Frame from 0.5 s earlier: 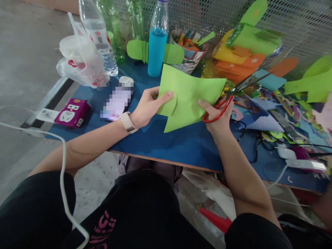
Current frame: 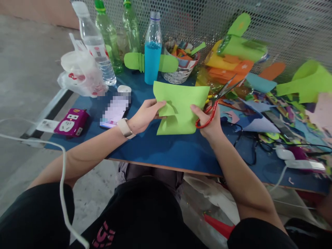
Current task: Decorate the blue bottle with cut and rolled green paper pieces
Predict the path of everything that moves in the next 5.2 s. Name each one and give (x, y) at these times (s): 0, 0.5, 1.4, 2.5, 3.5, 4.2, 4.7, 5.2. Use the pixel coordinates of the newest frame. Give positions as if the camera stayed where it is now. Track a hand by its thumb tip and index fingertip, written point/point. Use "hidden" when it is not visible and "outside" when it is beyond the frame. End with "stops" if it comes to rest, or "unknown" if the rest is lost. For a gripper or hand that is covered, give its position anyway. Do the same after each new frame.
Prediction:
red and yellow scissors: (215, 104) (214, 101) (230, 96) (192, 121) (190, 121) stops
large green paper sheet: (179, 107) (181, 107) (179, 102) (177, 99) (183, 102) stops
left hand: (169, 101)/(167, 107) (165, 99)/(164, 106) (170, 99)/(166, 99) (173, 101)/(171, 101) (178, 108)/(172, 116) (179, 107)/(171, 120) (176, 111)/(170, 121) (176, 112)/(170, 121)
right hand: (189, 104)/(192, 99) (192, 104)/(205, 104) (215, 98)/(207, 99) (181, 127)/(196, 133) (179, 129)/(194, 133) stops

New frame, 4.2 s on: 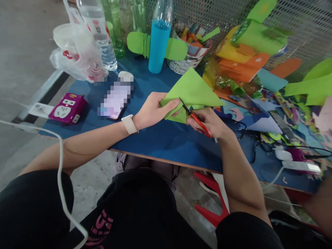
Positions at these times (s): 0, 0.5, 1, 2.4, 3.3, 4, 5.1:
left hand: (187, 99)/(176, 112) (183, 103)/(174, 114) stops

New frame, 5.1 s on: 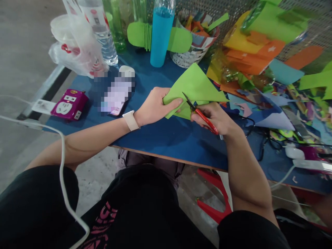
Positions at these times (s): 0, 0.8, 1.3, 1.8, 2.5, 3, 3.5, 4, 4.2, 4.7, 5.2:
left hand: (186, 100)/(176, 109) (185, 100)/(177, 110) (183, 101)/(177, 109) (183, 100)/(176, 109) (188, 95)/(176, 110) (185, 100)/(176, 112) (188, 96)/(174, 111) (185, 100)/(174, 113) (184, 100)/(176, 114) (190, 93)/(177, 113) (192, 96)/(179, 115)
right hand: (185, 118)/(202, 122) (185, 118)/(204, 122) (185, 119)/(205, 121) (185, 117)/(205, 121) (185, 117)/(204, 123) (182, 116)/(200, 122) (181, 116)/(200, 121) (181, 117)/(191, 124) (181, 116)/(189, 123) (180, 116)/(195, 123) (183, 118)/(190, 122)

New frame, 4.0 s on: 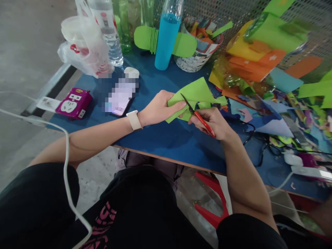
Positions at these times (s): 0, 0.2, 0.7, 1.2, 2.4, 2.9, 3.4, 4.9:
red and yellow scissors: (196, 114) (195, 113) (195, 112) (197, 114) (196, 113) (195, 113) (196, 113) (201, 106)
large green paper sheet: (197, 95) (197, 94) (196, 92) (198, 95) (197, 95) (197, 96) (196, 94) (181, 95)
left hand: (189, 103)/(178, 115) (189, 103)/(179, 116) (195, 97)/(181, 115) (198, 100)/(183, 118) (194, 103)/(182, 119) (190, 102)/(181, 119) (188, 103)/(182, 120) (183, 111)/(176, 118)
right hand: (185, 120)/(194, 127) (185, 119)/(192, 126) (184, 119)/(198, 126) (187, 120)/(193, 125) (185, 120)/(198, 125) (186, 119)/(201, 125) (186, 120)/(204, 127) (188, 110)/(203, 119)

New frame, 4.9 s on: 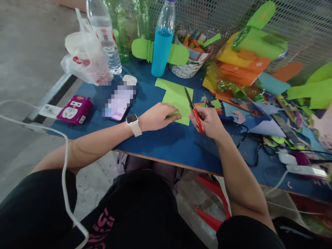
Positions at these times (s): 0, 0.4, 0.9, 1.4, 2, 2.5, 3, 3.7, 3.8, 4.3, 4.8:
red and yellow scissors: (194, 110) (197, 109) (193, 110) (193, 110) (193, 109) (192, 110) (192, 109) (188, 109) (193, 111) (192, 105) (173, 92)
small green paper strip: (173, 114) (172, 116) (164, 115) (147, 111) (119, 98) (113, 89) (127, 93) (149, 98) (160, 99) (172, 114) (172, 116)
left hand: (179, 116)/(172, 122) (177, 120)/(178, 123) (163, 115)/(165, 113) (145, 112)/(151, 104) (118, 98)/(127, 90) (120, 96)/(112, 92) (141, 99)/(121, 93) (153, 102)/(154, 105) (166, 103)/(166, 110) (186, 108)/(177, 117) (179, 108)/(165, 118)
right hand: (183, 114)/(197, 122) (187, 109)/(196, 116) (186, 111)/(192, 117) (185, 110)/(192, 117) (185, 111)/(193, 117) (184, 111)/(191, 117) (185, 109)/(191, 116) (180, 110)/(185, 117) (182, 106)/(186, 115) (180, 110)/(183, 113) (185, 101)/(178, 99)

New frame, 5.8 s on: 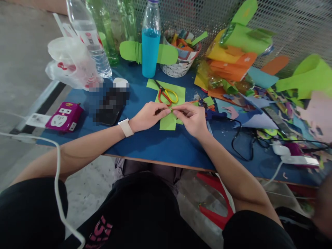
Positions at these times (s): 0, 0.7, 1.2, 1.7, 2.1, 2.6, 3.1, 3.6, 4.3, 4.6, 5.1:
left hand: (171, 110)/(163, 118) (171, 113)/(168, 120) (170, 114)/(168, 118) (170, 113)/(168, 116) stops
right hand: (171, 110)/(170, 111) (169, 113)/(170, 114) (168, 115)/(172, 115) (168, 114)/(170, 113) (169, 114)/(170, 112) (169, 116)/(169, 114) (171, 116)/(170, 116) (170, 116)/(170, 115) (169, 117)/(170, 115) (170, 115)/(169, 116) (170, 114)/(170, 118)

